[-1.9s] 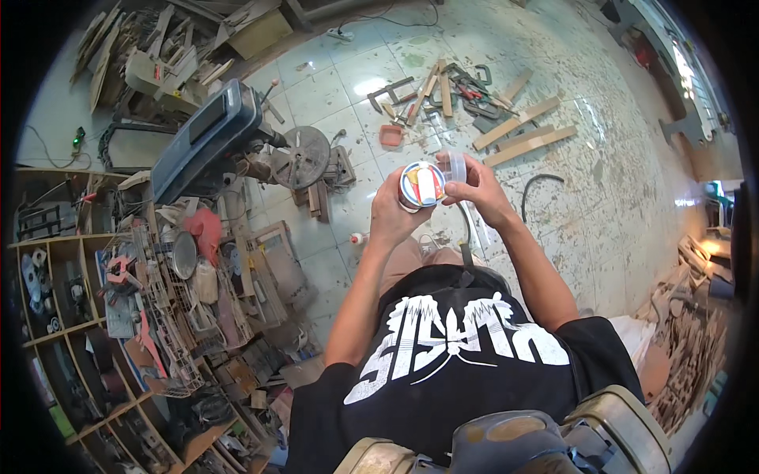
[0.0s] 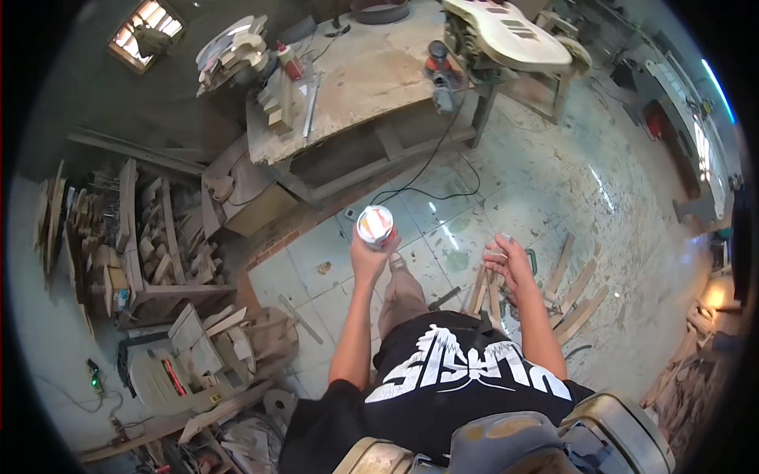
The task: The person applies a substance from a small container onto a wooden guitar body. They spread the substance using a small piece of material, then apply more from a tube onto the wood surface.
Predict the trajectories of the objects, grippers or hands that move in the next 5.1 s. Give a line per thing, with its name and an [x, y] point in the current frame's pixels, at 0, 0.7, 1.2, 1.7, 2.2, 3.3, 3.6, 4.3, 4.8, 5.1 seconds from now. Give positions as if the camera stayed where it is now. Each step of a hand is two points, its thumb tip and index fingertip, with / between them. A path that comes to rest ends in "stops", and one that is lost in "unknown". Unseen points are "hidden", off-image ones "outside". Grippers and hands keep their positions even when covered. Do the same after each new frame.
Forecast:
small red tin can with white lid: [375, 228] [330, 92] [357, 83] [356, 77] stops
clear plastic cap: [498, 251] [410, 110] [412, 89] stops
small white tube: [376, 223] [351, 132] [372, 127] [370, 114] [374, 110] [381, 114] [374, 106] hidden hidden hidden
red plastic spreader card: [372, 222] [339, 113] [363, 106] [364, 101] [364, 101] [365, 101] [351, 95] [351, 74] [350, 65] [349, 61]
left hand: [397, 239]/[372, 219] [360, 130]/[340, 121] [380, 126]/[353, 115] [366, 129]/[348, 115] [364, 112]/[354, 104] [369, 108]/[361, 110] [345, 98]/[355, 109] [352, 78]/[359, 83] [355, 72]/[357, 74] [353, 71]/[356, 71]
right hand: [495, 240]/[491, 238] [404, 122]/[418, 101] [410, 102]/[416, 81] [365, 109]/[372, 99] [374, 104]/[378, 103] [374, 103]/[378, 107] [369, 92]/[372, 97] [366, 72]/[360, 67] [361, 65]/[360, 59] [354, 65]/[355, 57]

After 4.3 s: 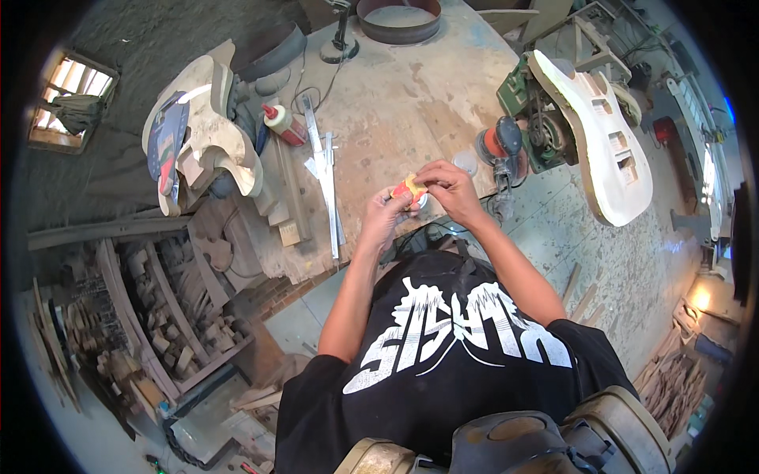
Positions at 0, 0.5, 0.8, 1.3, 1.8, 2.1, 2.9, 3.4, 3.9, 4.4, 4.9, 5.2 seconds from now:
red plastic spreader card: [408, 191] [411, 185] [413, 185] [412, 186] [418, 190] [437, 192] [479, 212] stops
left hand: [406, 189]/[412, 189] [415, 189]/[413, 184] [413, 190]/[414, 184] [411, 190]/[413, 184] [416, 193]/[419, 186] [436, 198]/[437, 191] [475, 210]/[474, 208] [472, 209]/[470, 205] [463, 201]/[466, 207] [467, 198]/[466, 201] stops
right hand: [428, 184]/[419, 174] [429, 188]/[424, 172] [422, 196]/[420, 173] [418, 197]/[419, 175] [431, 191]/[429, 178] [448, 194]/[448, 180] [508, 229]/[504, 218] [488, 213]/[488, 209] [487, 210]/[485, 207] [495, 205]/[490, 203] [493, 204]/[492, 190] [490, 202]/[489, 196]

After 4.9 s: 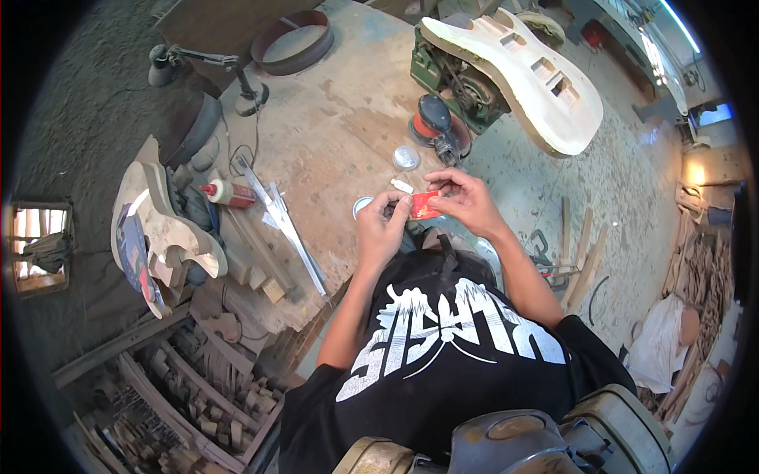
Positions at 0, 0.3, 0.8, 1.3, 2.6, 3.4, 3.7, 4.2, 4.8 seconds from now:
red plastic spreader card: [425, 205] [427, 210] [418, 197] [411, 198] [429, 210] [428, 217] [428, 219] [415, 225] [421, 210]
left hand: [405, 196]/[408, 199] [407, 200]/[409, 201] [400, 193]/[400, 194] [414, 198]/[409, 193] [433, 210]/[427, 205] [431, 218]/[427, 211] [430, 220]/[425, 214] [421, 227]/[417, 220] [426, 212]/[418, 206]
right hand: [436, 193]/[431, 179] [435, 190]/[433, 184] [433, 198]/[430, 192] [438, 192]/[435, 181] [445, 203]/[445, 199] [458, 202]/[456, 194] [448, 214]/[443, 205] [455, 204]/[462, 195] [443, 214]/[442, 205]

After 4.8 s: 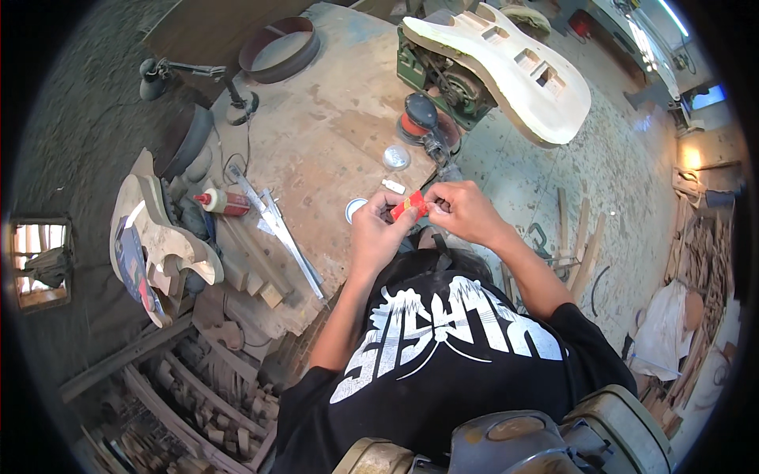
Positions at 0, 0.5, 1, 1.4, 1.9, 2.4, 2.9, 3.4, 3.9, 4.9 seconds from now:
red plastic spreader card: [410, 207] [406, 206] [410, 202] [408, 200] [417, 201] [418, 212] [421, 217] [433, 201] [438, 196] [442, 198]
left hand: [416, 208]/[408, 204] [410, 207]/[402, 201] [406, 204]/[404, 197] [398, 199]/[399, 195] [413, 200]/[415, 196] [413, 207]/[415, 203] [417, 211]/[417, 209] [420, 194]/[418, 194] [422, 207]/[411, 193] [421, 193]/[416, 186]
right hand: [433, 210]/[431, 202] [427, 202]/[427, 201] [424, 197]/[418, 194] [421, 192]/[415, 182] [421, 211]/[419, 187] [427, 204]/[423, 192] [436, 210]/[434, 202] [456, 197]/[455, 186] [457, 201]/[457, 198] [447, 192]/[442, 186]

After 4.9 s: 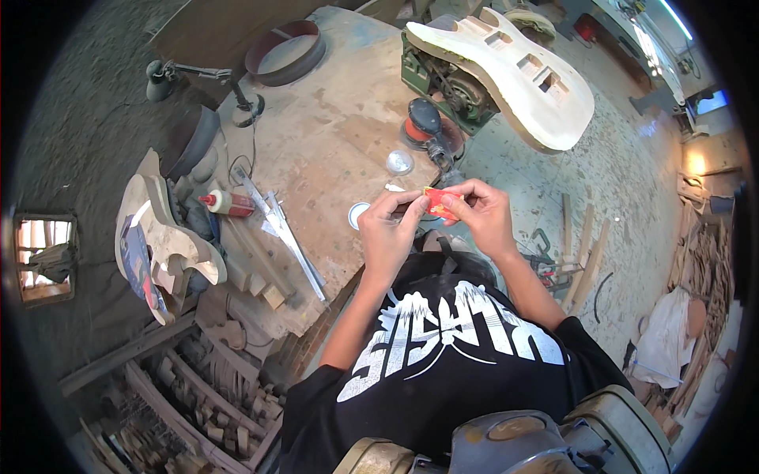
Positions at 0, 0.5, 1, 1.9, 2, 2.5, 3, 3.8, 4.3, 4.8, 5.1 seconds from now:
red plastic spreader card: [442, 204] [431, 208] [436, 208] [442, 213] [444, 216] [451, 221] [448, 221] [433, 201] [442, 197] [441, 208] [442, 208]
left hand: [422, 199]/[417, 191] [414, 200]/[413, 193] [414, 202]/[414, 196] [417, 201]/[419, 193] [422, 208]/[421, 202] [430, 214]/[438, 222] [430, 212]/[432, 215] [419, 202]/[418, 200] [420, 201]/[422, 199] [424, 211]/[426, 214] [424, 209]/[424, 212]
right hand: [448, 198]/[443, 192] [436, 207]/[430, 203] [440, 201]/[436, 199] [446, 202]/[443, 200] [449, 205]/[445, 204] [452, 207]/[447, 209] [451, 207]/[446, 207] [441, 199]/[445, 199] [446, 191]/[452, 192] [445, 198]/[437, 194] [445, 198]/[438, 195]

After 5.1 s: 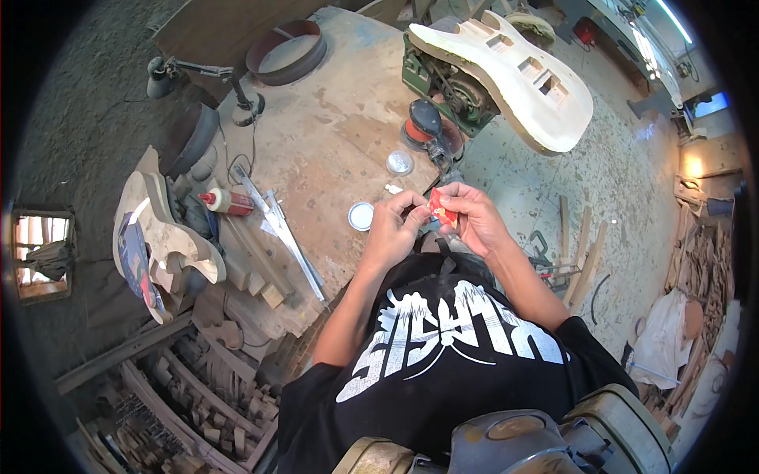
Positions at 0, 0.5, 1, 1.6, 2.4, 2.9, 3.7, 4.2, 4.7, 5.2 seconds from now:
red plastic spreader card: [444, 207] [444, 205] [445, 208] [451, 208] [446, 200] [435, 195] [425, 183] [433, 190] [432, 192] [423, 204]
left hand: [425, 208]/[425, 212] [427, 205]/[423, 196] [423, 212]/[426, 200] [425, 216]/[427, 207] [428, 197]/[434, 201] [422, 195]/[429, 198] [403, 187]/[409, 187] [418, 199]/[416, 184] [426, 200]/[425, 197] [416, 208]/[416, 203]
right hand: [446, 198]/[439, 195] [450, 194]/[443, 190] [449, 196]/[443, 191] [450, 197]/[446, 194] [450, 189]/[450, 184] [441, 203]/[441, 192] [463, 182]/[454, 177] [450, 188]/[447, 180] [448, 189]/[448, 182] [468, 178]/[465, 189]

